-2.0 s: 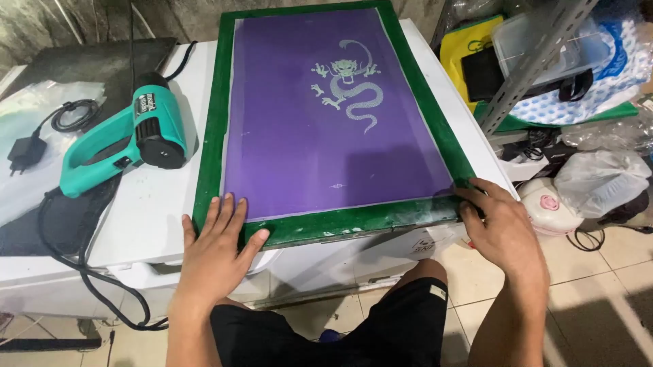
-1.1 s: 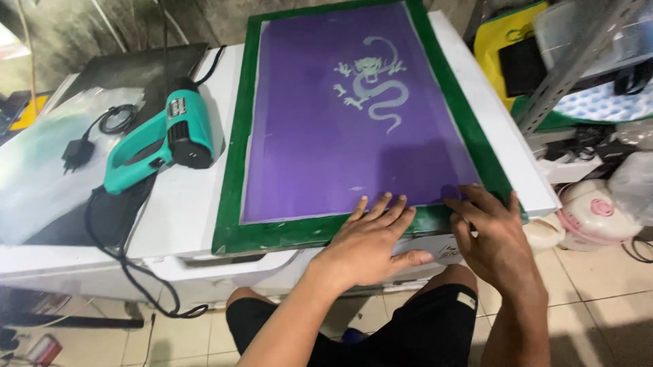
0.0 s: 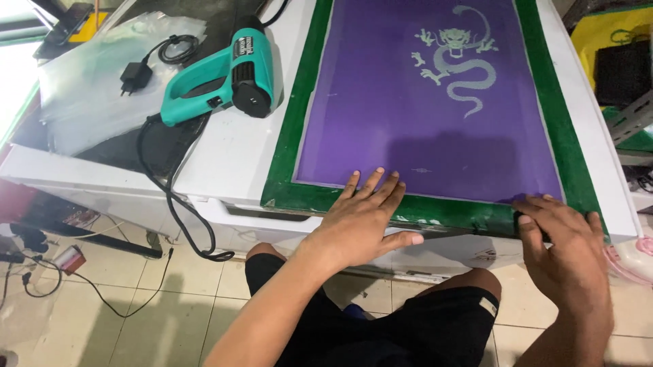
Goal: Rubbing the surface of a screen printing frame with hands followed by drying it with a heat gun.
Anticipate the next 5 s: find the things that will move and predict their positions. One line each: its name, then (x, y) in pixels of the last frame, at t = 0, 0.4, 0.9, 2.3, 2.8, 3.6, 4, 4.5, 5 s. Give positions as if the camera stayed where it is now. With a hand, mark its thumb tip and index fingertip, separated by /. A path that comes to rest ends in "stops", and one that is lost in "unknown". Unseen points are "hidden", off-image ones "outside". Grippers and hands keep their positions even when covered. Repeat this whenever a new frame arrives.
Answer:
left hand: (421, 236)/(403, 182) (442, 250)/(426, 195) (453, 231)/(423, 202) (423, 204)/(433, 187) (416, 206)/(428, 195) (369, 242)/(365, 187) (360, 239)/(356, 187) (356, 234)/(334, 187) (365, 231)/(335, 186)
right hand: (527, 222)/(514, 204) (527, 224)/(519, 206) (530, 211)/(525, 197) (458, 203)/(455, 191) (432, 200)/(430, 183) (346, 244)/(363, 194) (346, 245)/(373, 196) (414, 242)/(438, 201) (469, 258)/(524, 211)

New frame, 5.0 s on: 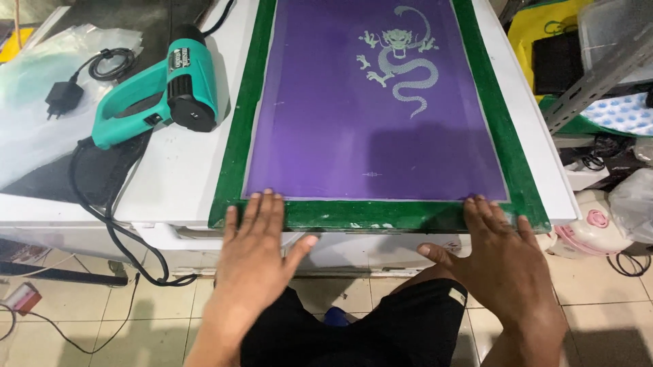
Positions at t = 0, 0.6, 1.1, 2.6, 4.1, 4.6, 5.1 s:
left hand: (317, 236)/(280, 195) (380, 270)/(372, 219) (398, 268)/(398, 248) (303, 230)/(334, 157) (354, 277)/(367, 192) (334, 229)/(331, 185) (343, 226)/(300, 181)
right hand: (420, 252)/(468, 200) (479, 340)/(432, 221) outside/(403, 204) outside/(351, 224) (449, 291)/(374, 200) (425, 234)/(394, 202) (425, 179)/(433, 151)

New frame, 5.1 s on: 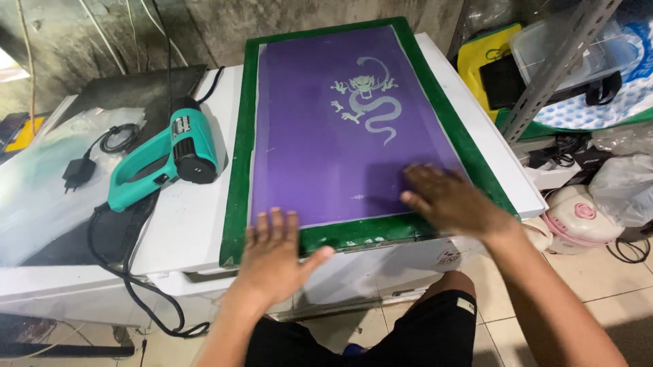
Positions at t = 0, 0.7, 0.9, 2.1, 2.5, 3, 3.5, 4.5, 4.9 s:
teal heat gun: (168, 151) (168, 151) (168, 151) (168, 151) (173, 151) (177, 155) (235, 132) (352, 180) (341, 179)
left hand: (335, 249)/(293, 217) (374, 211)/(352, 183) (364, 205)/(342, 179) (297, 194)/(276, 175) (175, 182)/(152, 157) (179, 183)/(155, 161) (198, 177)/(178, 127) (314, 206)/(308, 169) (353, 251)/(335, 162)
right hand: (400, 198)/(404, 173) (364, 195)/(359, 188) (366, 197)/(359, 188) (376, 208)/(364, 181) (374, 207)/(364, 179) (376, 203)/(367, 175) (338, 199)/(336, 120) (392, 180)/(395, 136) (374, 173)/(388, 134)

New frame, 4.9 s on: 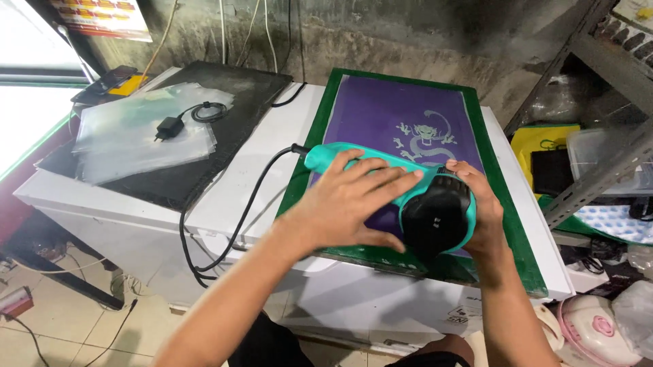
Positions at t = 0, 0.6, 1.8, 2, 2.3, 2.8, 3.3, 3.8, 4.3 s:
teal heat gun: (410, 194) (414, 191) (406, 188) (404, 190) (407, 191) (442, 146) (503, 109) (479, 136) (480, 130)
left hand: (405, 254)/(418, 176) (428, 258)/(422, 184) (420, 255)/(413, 185) (416, 258)/(411, 184) (428, 263)/(411, 203) (398, 223)/(398, 217) (319, 152)/(305, 126) (367, 131)/(435, 179) (438, 194)/(467, 199)
right hand: (434, 201)/(458, 172) (436, 193)/(456, 171) (428, 202)/(451, 179) (425, 204)/(451, 177) (431, 199)/(454, 176) (431, 186)/(497, 146) (511, 149)/(544, 93) (532, 154)/(510, 86) (508, 125)/(547, 82)

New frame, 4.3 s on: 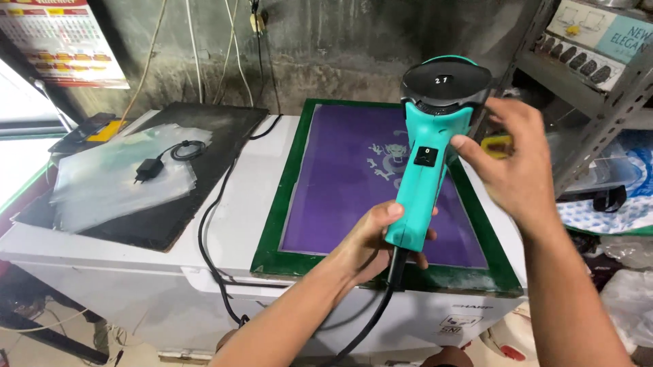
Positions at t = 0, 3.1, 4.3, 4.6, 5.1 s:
teal heat gun: (431, 148) hidden (493, 115) (463, 127) (449, 110)
left hand: (401, 209)/(432, 210) (338, 252)/(339, 250) (321, 217)/(309, 195) stops

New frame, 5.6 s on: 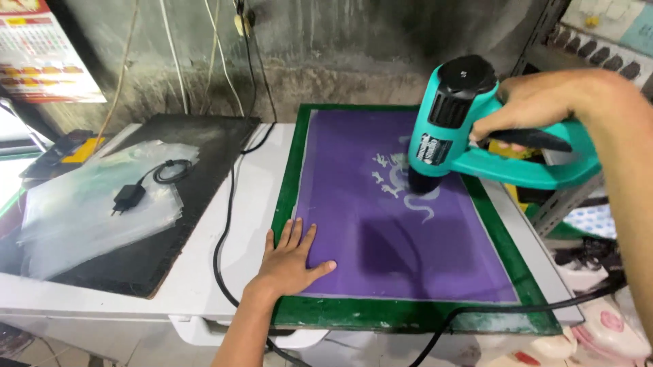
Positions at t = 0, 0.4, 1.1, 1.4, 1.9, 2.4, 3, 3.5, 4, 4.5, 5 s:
teal heat gun: (471, 131) (493, 149) (504, 154) (501, 145) (506, 156) (493, 157) (502, 155) (490, 152) (474, 139) (484, 141) (449, 126)
right hand: (467, 142)/(488, 147) (492, 164)/(527, 175) (508, 169)/(523, 179) (503, 162)/(526, 174) (511, 169)/(519, 177) (498, 169)/(518, 183) (501, 163)/(539, 167) (487, 155)/(519, 159) (469, 153)/(501, 141) (485, 152)/(510, 160) (454, 131)/(473, 139)

